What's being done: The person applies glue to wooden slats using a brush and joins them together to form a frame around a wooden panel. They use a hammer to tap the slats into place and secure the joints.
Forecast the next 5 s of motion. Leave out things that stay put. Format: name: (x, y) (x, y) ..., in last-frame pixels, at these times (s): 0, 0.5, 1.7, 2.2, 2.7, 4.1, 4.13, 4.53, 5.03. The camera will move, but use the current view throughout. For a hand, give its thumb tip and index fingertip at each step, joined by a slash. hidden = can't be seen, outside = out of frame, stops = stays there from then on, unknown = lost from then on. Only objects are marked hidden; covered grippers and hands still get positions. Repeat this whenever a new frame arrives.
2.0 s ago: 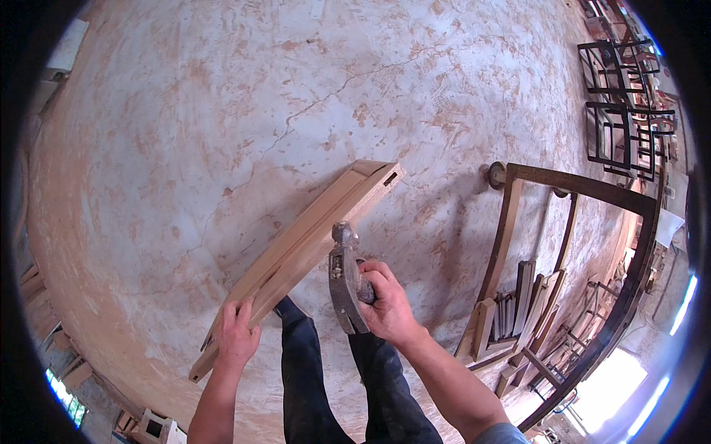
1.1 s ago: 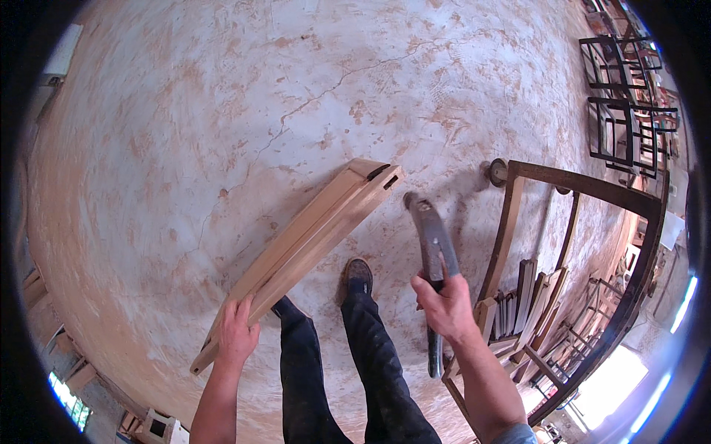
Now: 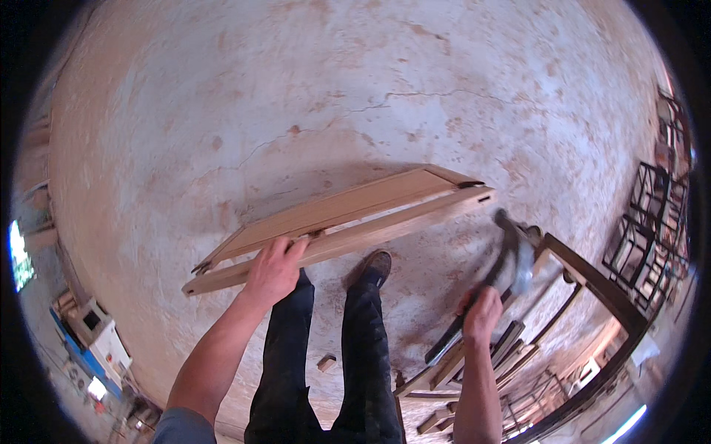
claw hammer with black handle: (491, 282) (485, 268) (501, 251) (502, 277) (476, 265) (474, 270) (469, 262) (466, 262) (483, 274)
wooden panel with slat frame: (339, 218) (326, 227) (302, 235) (334, 222) (335, 224) (338, 226) (338, 227) (333, 229) (342, 222)
left hand: (291, 266)/(302, 241) (297, 262)/(305, 239) (285, 261)/(286, 259) (272, 261)/(276, 249) (274, 265)/(276, 250) (274, 267)/(277, 254) (275, 268)/(278, 254) (270, 267)/(272, 253) (267, 267)/(269, 247)
right hand: (489, 285)/(473, 292) (488, 263)/(475, 278) (504, 250)/(490, 268) (501, 270)/(482, 274) (487, 257)/(468, 271) (478, 264)/(464, 273) (468, 256)/(457, 269) (472, 254)/(457, 269) (482, 277)/(468, 281)

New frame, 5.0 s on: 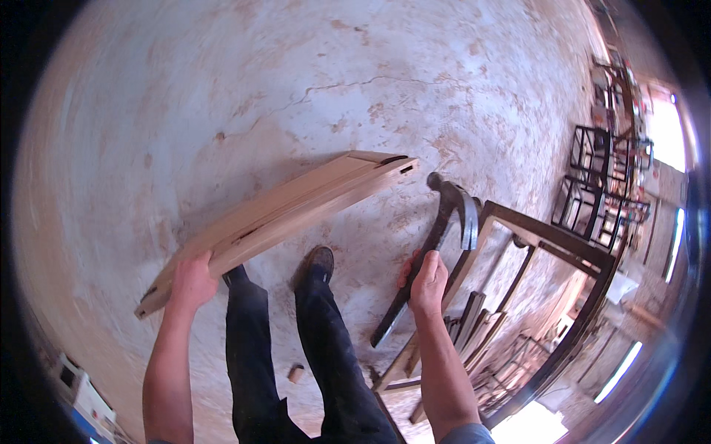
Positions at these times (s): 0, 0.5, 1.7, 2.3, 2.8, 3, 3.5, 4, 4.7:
claw hammer with black handle: (429, 246) (419, 251) (390, 243) (357, 248) (358, 245) (360, 248) (362, 248) (360, 251) (372, 256)
wooden panel with slat frame: (278, 218) (300, 206) (322, 191) (330, 191) (326, 194) (323, 192) (314, 196) (312, 199) (303, 200)
left hand: (209, 275)/(209, 254) (290, 242)/(283, 186) (327, 213)/(320, 191) (326, 214)/(319, 190) (327, 220)/(322, 198) (330, 219)/(323, 197) (334, 224)/(325, 201) (333, 228)/(326, 206) (333, 220)/(325, 198)
right hand: (429, 249)/(415, 255) (422, 246)/(410, 254) (397, 224)/(384, 237) (347, 238)/(348, 252) (347, 234)/(350, 246) (348, 235)/(350, 245) (350, 237)/(352, 246) (347, 239)/(350, 248) (362, 255)/(364, 262)

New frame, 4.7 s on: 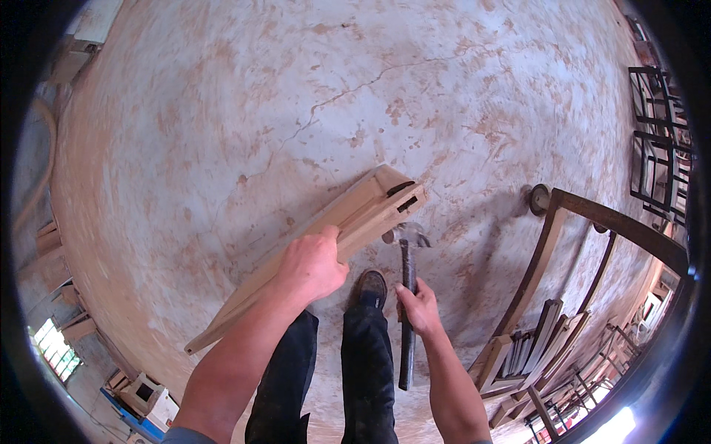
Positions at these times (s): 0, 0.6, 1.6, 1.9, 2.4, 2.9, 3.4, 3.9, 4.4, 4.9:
claw hammer with black handle: (409, 286) (451, 305) (411, 284) (401, 269) (389, 261) (390, 259) (395, 256) (395, 258) (403, 262) (398, 262)
left hand: (339, 263)/(329, 238) (340, 258)/(330, 241) (351, 266)/(341, 240) (339, 257)/(333, 238) (329, 246)/(322, 223) (333, 246)/(325, 223) (329, 246)/(325, 226) (330, 250)/(324, 232) stops
right hand: (396, 287)/(401, 293) (433, 328)/(439, 309) (411, 308)/(423, 305) (405, 297)/(416, 299) (394, 286)/(408, 286) (394, 288)/(404, 286) (396, 289)/(404, 284) stops

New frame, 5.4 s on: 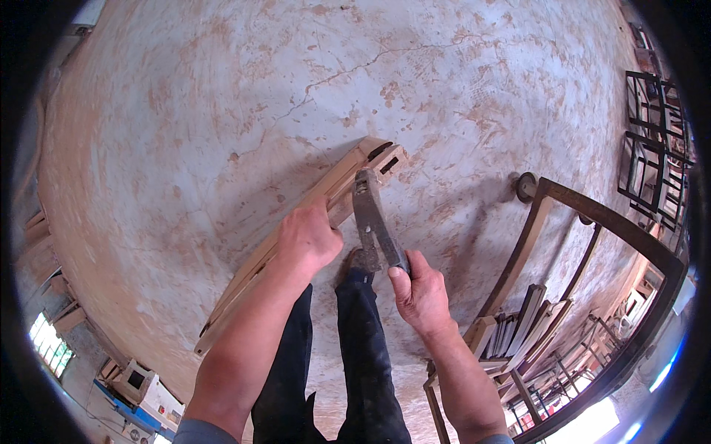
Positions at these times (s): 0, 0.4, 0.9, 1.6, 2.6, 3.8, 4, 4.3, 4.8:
claw hammer with black handle: (382, 236) (411, 246) (423, 261) (395, 233) (467, 244) (457, 240) (468, 231) (459, 234) (473, 218)
wooden panel with slat frame: (293, 228) (292, 227) (289, 227) (289, 225) (288, 237) (254, 275) (250, 276) (249, 276) (240, 285)
left hand: (326, 228)/(322, 205) (323, 228)/(319, 208) (325, 226)/(321, 206) (324, 223)/(318, 198) (330, 225)/(328, 216) (236, 313)/(235, 306) (240, 313)/(240, 307) (242, 313)/(242, 307) (249, 305)/(249, 302)
right hand: (390, 266)/(400, 262) (405, 272)/(407, 271) (416, 282)/(419, 275) (398, 264)/(407, 262) (439, 277)/(434, 278) (455, 216)/(452, 236) (467, 209)/(460, 229) (456, 208)/(456, 233) (460, 187)/(469, 211)

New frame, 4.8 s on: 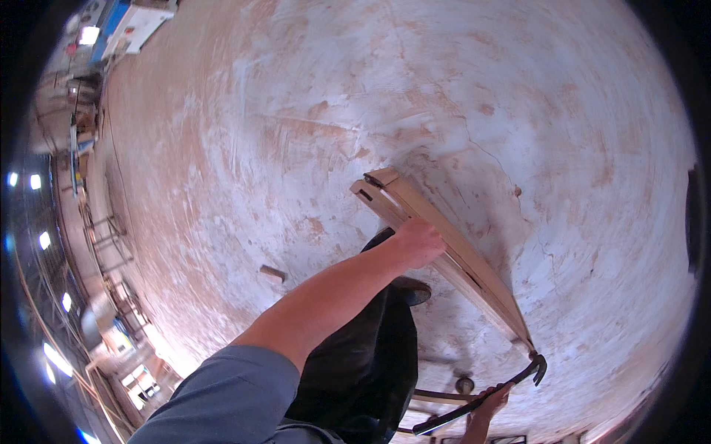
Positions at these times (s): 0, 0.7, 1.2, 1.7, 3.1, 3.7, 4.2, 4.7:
claw hammer with black handle: (497, 391) (442, 147) (405, 157) (425, 181) (383, 130) (429, 246) (435, 236) (420, 266)
wooden panel with slat frame: (447, 246) (438, 235) (435, 231) (440, 235) (435, 235) (430, 229) stops
left hand: (423, 251)/(424, 250) (440, 249)/(440, 250) (446, 257)/(448, 254) (459, 249)/(459, 247) (438, 256)/(439, 255) (463, 241)/(457, 245) (453, 250)/(445, 250) (450, 258)/(442, 254)
right hand: (513, 384)/(498, 387) (452, 160)/(457, 154) (380, 156)/(396, 162) (431, 208)/(436, 188) (386, 137)/(408, 137) (438, 256)/(441, 226) (438, 251)/(455, 238) (424, 270)/(438, 251)

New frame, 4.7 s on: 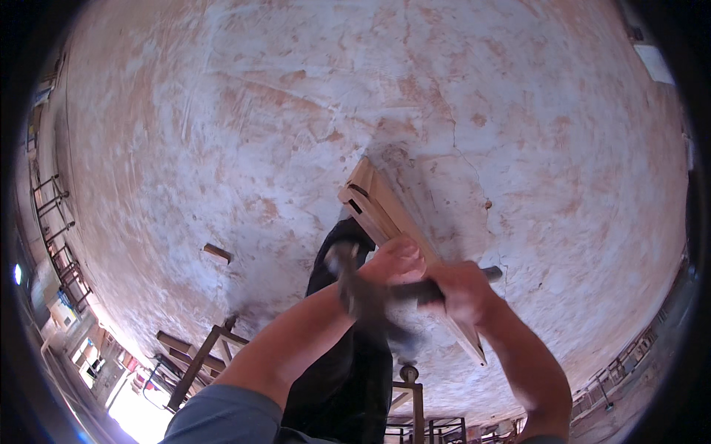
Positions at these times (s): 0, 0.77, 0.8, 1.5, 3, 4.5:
claw hammer with black handle: (405, 293) (415, 257) (411, 260) (417, 352) (435, 368) (434, 377)
wooden panel with slat frame: (407, 244) (408, 245) (407, 245) (427, 270) (437, 286) (436, 285)
left hand: (425, 274)/(416, 269) (419, 269)/(414, 261) (417, 268)/(413, 261) (399, 257)/(403, 253) (398, 264)/(414, 253) (403, 271)/(410, 259)
right hand: (411, 300)/(425, 279) (408, 277)/(428, 264) (405, 282)/(425, 267) (409, 367)/(420, 359) (430, 371)/(421, 369) (432, 378)/(424, 373)

